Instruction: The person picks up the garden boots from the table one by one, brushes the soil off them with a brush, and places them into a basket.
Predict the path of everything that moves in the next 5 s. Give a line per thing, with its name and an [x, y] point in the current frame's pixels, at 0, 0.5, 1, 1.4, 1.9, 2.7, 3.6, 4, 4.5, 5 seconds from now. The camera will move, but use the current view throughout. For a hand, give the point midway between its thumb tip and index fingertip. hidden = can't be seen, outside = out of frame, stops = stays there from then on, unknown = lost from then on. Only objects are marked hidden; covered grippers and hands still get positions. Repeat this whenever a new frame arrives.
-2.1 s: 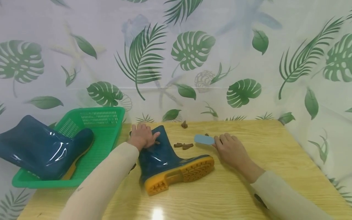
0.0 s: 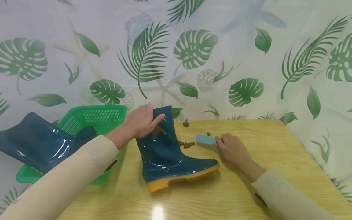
dark blue rubber boot with yellow sole: [167, 156] [170, 158] [172, 171] [172, 174] stops
light blue brush: [207, 139] [207, 140] [207, 141] [207, 141] [195, 150] [190, 147] [181, 144] [185, 140] [175, 140] [175, 145]
left hand: [164, 116] [166, 114] [172, 123] [170, 125] stops
right hand: [219, 140] [219, 139] [219, 140] [218, 141] [207, 146] [199, 145] [192, 143] [196, 140] [190, 140] [189, 142]

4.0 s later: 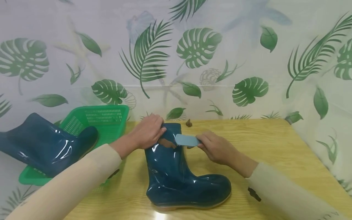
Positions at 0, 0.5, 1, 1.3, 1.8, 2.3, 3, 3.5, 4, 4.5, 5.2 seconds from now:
light blue brush: [188, 141] [178, 141] [178, 145] [185, 140] [178, 144] [173, 145] [178, 140] [170, 142] [166, 143] [172, 146] [176, 143]
right hand: [200, 141] [193, 141] [193, 142] [198, 140] [192, 142] [189, 142] [191, 138] [187, 139] [182, 140] [186, 142] [189, 139]

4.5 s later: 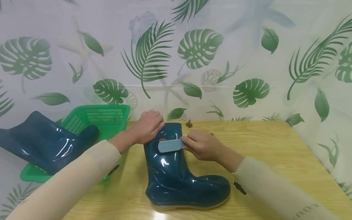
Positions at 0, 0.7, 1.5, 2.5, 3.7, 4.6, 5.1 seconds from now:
dark blue rubber boot with yellow sole: [175, 175] [175, 175] [175, 175] [175, 175] [174, 176] [173, 149] [170, 118]
light blue brush: [172, 145] [176, 143] [164, 145] [170, 144] [181, 146] [206, 124] [214, 117]
left hand: [170, 124] [169, 124] [170, 124] [170, 124] [168, 126] [164, 110] [162, 99]
right hand: [186, 142] [189, 139] [180, 141] [184, 141] [196, 141] [217, 126] [224, 121]

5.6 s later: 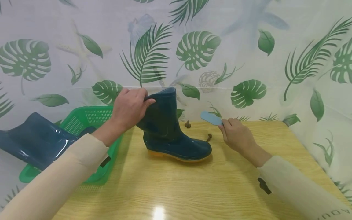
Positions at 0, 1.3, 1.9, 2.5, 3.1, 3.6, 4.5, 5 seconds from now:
dark blue rubber boot with yellow sole: [169, 132] [167, 168] [168, 168] [167, 167] stops
light blue brush: [213, 119] [213, 121] [215, 121] [216, 122] [212, 131] [215, 132] [208, 132] [209, 132]
left hand: [158, 101] [169, 128] [180, 140] [176, 136] [173, 139] stops
right hand: [224, 123] [224, 126] [225, 125] [227, 126] [223, 131] [225, 133] [219, 132] [219, 133]

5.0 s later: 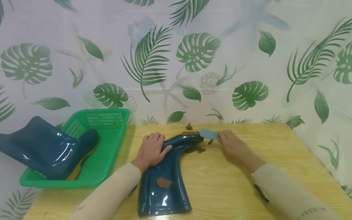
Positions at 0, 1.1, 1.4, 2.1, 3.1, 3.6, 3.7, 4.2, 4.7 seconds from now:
light blue brush: [211, 134] [214, 132] [207, 133] [211, 130] [201, 133] [203, 134] [200, 134] [203, 133] [203, 132]
right hand: [220, 136] [224, 132] [218, 133] [221, 131] [212, 131] stops

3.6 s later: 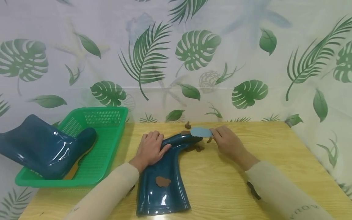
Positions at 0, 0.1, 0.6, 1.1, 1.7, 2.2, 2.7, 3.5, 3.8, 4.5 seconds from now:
light blue brush: [202, 133] [199, 133] [202, 132] [202, 131] [194, 132] [180, 134] [181, 134] [198, 134] [182, 138] [203, 141]
right hand: [213, 131] [212, 131] [214, 130] [213, 129] [206, 129] [194, 130] [195, 130] [209, 131] [197, 133] [213, 137]

